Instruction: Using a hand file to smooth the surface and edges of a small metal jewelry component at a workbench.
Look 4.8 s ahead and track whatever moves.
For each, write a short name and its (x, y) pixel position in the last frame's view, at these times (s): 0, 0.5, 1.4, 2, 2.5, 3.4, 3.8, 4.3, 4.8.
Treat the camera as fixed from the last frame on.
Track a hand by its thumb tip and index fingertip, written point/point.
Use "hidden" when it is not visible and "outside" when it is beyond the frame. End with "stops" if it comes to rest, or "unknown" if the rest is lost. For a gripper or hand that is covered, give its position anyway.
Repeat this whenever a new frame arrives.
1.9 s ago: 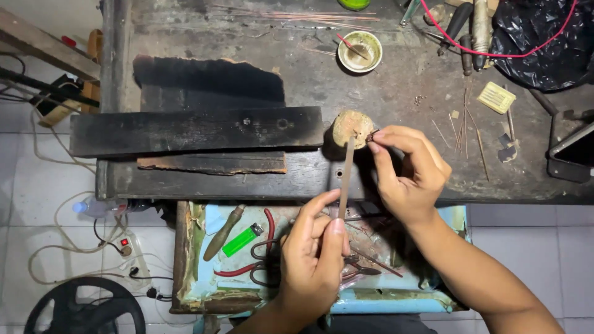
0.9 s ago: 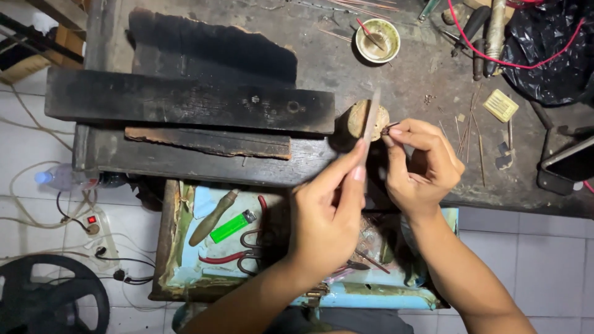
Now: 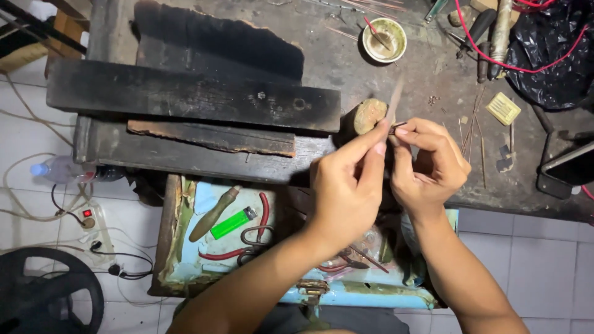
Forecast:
flat metal hand file: (390, 114) (386, 110) (387, 110) (377, 142) (372, 147) (376, 151) (379, 130) (372, 139) (368, 149)
left hand: (377, 147)/(387, 122) (372, 149)/(381, 124) (375, 146)/(383, 121) (363, 178)/(374, 152) (357, 185)/(366, 156) (364, 188)/(372, 161) (371, 166)/(382, 142) (359, 179)/(368, 153) (356, 189)/(363, 165)

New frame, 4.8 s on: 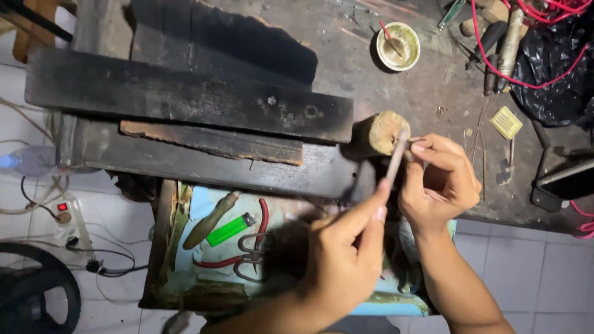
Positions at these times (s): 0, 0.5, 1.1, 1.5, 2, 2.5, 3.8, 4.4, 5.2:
flat metal hand file: (393, 169) (390, 166) (407, 148) (410, 154) (411, 131) (416, 129) (388, 162) (402, 169) (411, 166)
small metal jewelry piece: (409, 145) (409, 144) (410, 144) (417, 145) (416, 149) (414, 148) (407, 145) (414, 147) (420, 151)
left hand: (377, 211)/(386, 185) (373, 207)/(385, 181) (392, 185)/(400, 160) (398, 194)/(401, 167) (400, 168)/(404, 142) (403, 163)/(409, 140) (372, 199)/(384, 172) (390, 206)/(396, 180) (403, 202)/(404, 173)
right hand: (419, 152)/(418, 154) (414, 148)/(416, 155) (419, 149)/(417, 153) (428, 153)/(427, 155) (428, 154)/(427, 156) (422, 152)/(422, 156) (414, 146)/(417, 153) (424, 151)/(423, 155) (432, 157)/(430, 161)

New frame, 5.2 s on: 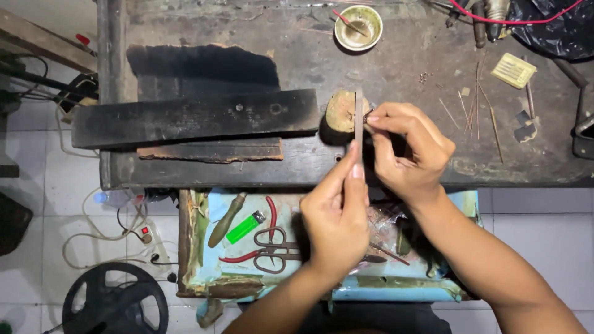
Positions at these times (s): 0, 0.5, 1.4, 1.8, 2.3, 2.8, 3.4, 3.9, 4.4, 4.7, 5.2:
flat metal hand file: (359, 135) (356, 132) (354, 87) (359, 118) (360, 122) (360, 119) (347, 143) (350, 138) (353, 117) (346, 109) (355, 116)
small metal jewelry piece: (367, 119) (365, 118) (370, 122) (382, 182) (385, 187) (382, 181) (361, 118) stops
left hand: (358, 171)/(356, 143) (357, 174)/(352, 147) (344, 140)/(345, 108) (368, 180)/(366, 167) (367, 185)/(367, 174) (365, 179)/(368, 168) (336, 186)/(345, 156) (342, 180)/(351, 154) (348, 154)/(351, 131) (343, 143)/(348, 117) (348, 147)/(353, 122)
right hand: (383, 122)/(376, 126) (382, 123)/(377, 125) (378, 124)/(379, 128) (391, 183)/(401, 184) (391, 189)/(399, 187) (388, 184)/(395, 183) (367, 118)/(369, 120) stops

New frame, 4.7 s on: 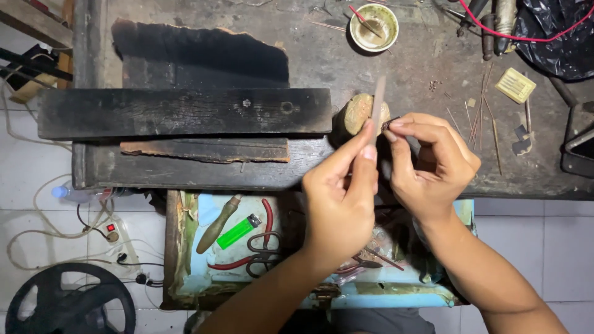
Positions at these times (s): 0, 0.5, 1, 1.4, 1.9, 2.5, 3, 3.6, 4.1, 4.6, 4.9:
flat metal hand file: (375, 115) (382, 122) (381, 126) (368, 130) (369, 161) (366, 157) (365, 129) (371, 146) (375, 131) (378, 113) (365, 147)
left hand: (369, 151)/(374, 123) (374, 155)/(378, 128) (375, 168)/(376, 141) (361, 183)/(361, 152) (357, 208)/(364, 179) (357, 204)/(362, 173) (357, 174)/(360, 144) (359, 187)/(367, 160) (365, 171)/(375, 143) (368, 154)/(374, 126) (353, 195)/(362, 167)

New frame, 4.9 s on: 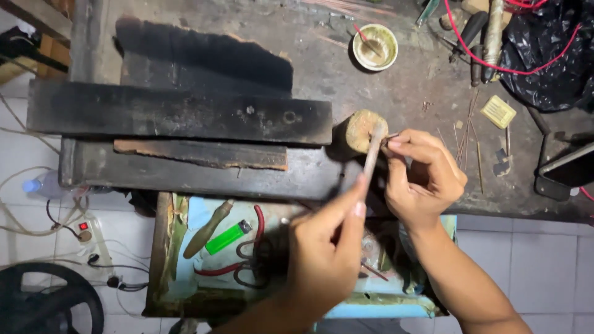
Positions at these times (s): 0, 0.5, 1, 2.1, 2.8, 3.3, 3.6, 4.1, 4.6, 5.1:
flat metal hand file: (370, 161) (373, 159) (375, 145) (379, 121) (378, 140) (376, 131) (370, 159) (351, 131) (374, 127) (376, 139)
left hand: (357, 207)/(366, 181) (361, 199)/(368, 173) (365, 182)/(373, 156) (370, 156)/(376, 131) (373, 179)/(377, 154) (372, 170)/(374, 143) (364, 202)/(366, 175) (344, 177)/(348, 148) (363, 164)/(372, 138) (362, 178)/(371, 153)

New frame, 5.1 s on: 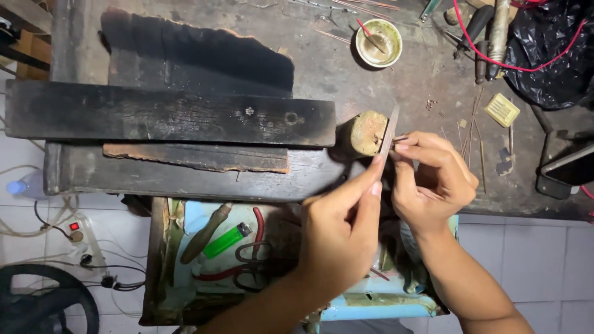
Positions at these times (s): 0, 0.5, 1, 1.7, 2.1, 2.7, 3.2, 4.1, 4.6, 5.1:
flat metal hand file: (386, 145) (383, 162) (392, 133) (394, 118) (402, 153) (407, 160) (412, 164) (408, 157) (399, 139) (376, 173)
small metal jewelry piece: (395, 143) (394, 144) (398, 145) (406, 166) (425, 215) (426, 218) (428, 219) (426, 216) (408, 193) (395, 147)
left hand: (371, 186)/(380, 160) (371, 208)/(379, 180) (387, 173)/(387, 142) (398, 172)/(392, 133) (417, 211)/(422, 204) (417, 219)/(426, 209) (422, 223)/(428, 216) (412, 214)/(423, 210) (405, 202)/(415, 180) (364, 220)/(369, 185)
right hand: (408, 151)/(403, 151) (409, 148)/(404, 152) (410, 149)/(406, 154) (408, 163)/(413, 171) (424, 216)/(428, 212) (426, 217)/(426, 213) (427, 218)/(419, 211) (424, 217)/(425, 210) (412, 194)/(417, 195) (401, 147)/(403, 153)

